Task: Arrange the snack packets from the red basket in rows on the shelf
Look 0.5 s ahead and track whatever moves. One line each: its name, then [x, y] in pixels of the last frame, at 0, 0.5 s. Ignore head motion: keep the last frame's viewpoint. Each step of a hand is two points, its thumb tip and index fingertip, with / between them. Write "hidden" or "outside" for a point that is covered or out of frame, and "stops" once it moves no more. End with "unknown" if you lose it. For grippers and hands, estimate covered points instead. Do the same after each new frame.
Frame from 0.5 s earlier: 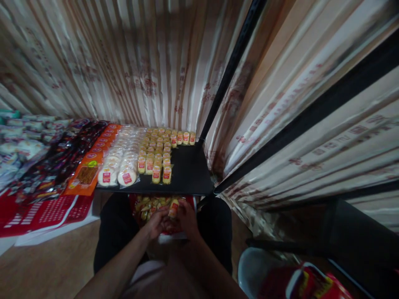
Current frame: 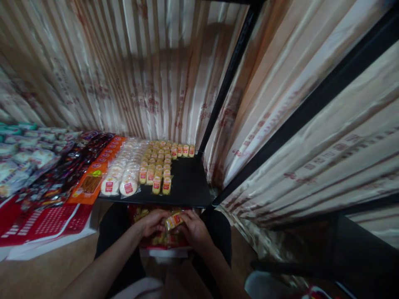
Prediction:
yellow snack packet with red label: [174, 221] [184, 200]
left hand: [172, 218]/[174, 218] [182, 184]/[183, 194]
right hand: [181, 226]/[176, 218] [184, 206]/[184, 196]

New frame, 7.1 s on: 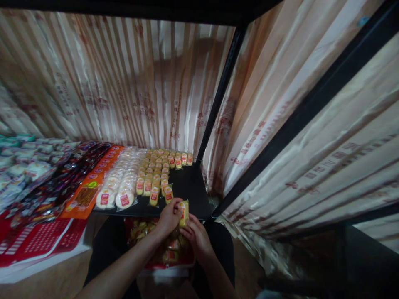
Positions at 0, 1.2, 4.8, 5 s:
yellow snack packet with red label: [183, 213] [189, 164] [186, 164] [186, 164]
left hand: [180, 211]/[183, 203] [191, 168]/[194, 166] [164, 246]/[167, 239] [164, 243]/[166, 242]
right hand: [187, 219]/[185, 214] [190, 169]/[190, 166] unknown

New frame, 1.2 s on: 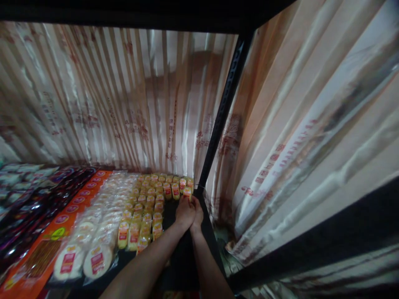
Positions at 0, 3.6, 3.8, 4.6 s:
left hand: [191, 202]/[194, 200] outside outside outside

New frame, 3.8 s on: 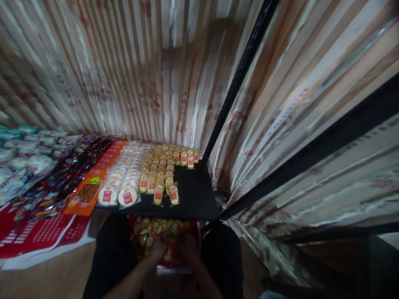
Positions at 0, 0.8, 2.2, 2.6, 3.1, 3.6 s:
yellow snack packet with red label: [171, 240] [187, 220] [179, 162] stops
left hand: [167, 242]/[169, 242] [185, 227]/[181, 225] [191, 166]/[195, 162] unknown
right hand: [181, 239]/[176, 235] [194, 222]/[199, 207] unknown

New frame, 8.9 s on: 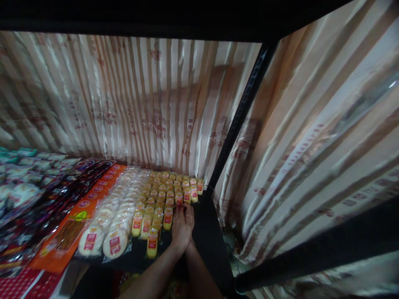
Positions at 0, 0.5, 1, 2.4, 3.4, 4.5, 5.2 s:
yellow snack packet with red label: [152, 244] [152, 244] [152, 244] [197, 212] [195, 198] stops

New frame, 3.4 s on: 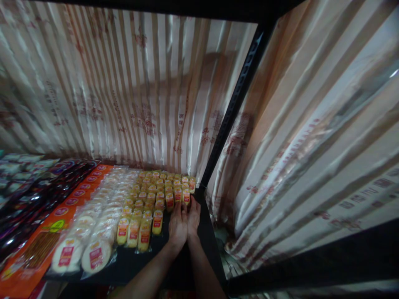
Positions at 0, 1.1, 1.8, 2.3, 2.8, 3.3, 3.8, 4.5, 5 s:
yellow snack packet with red label: hidden hidden hidden hidden hidden outside outside [167, 291] [179, 247]
left hand: [182, 212]/[183, 205] [178, 247]/[180, 239] unknown
right hand: [186, 204]/[190, 196] [184, 243]/[183, 228] outside unknown

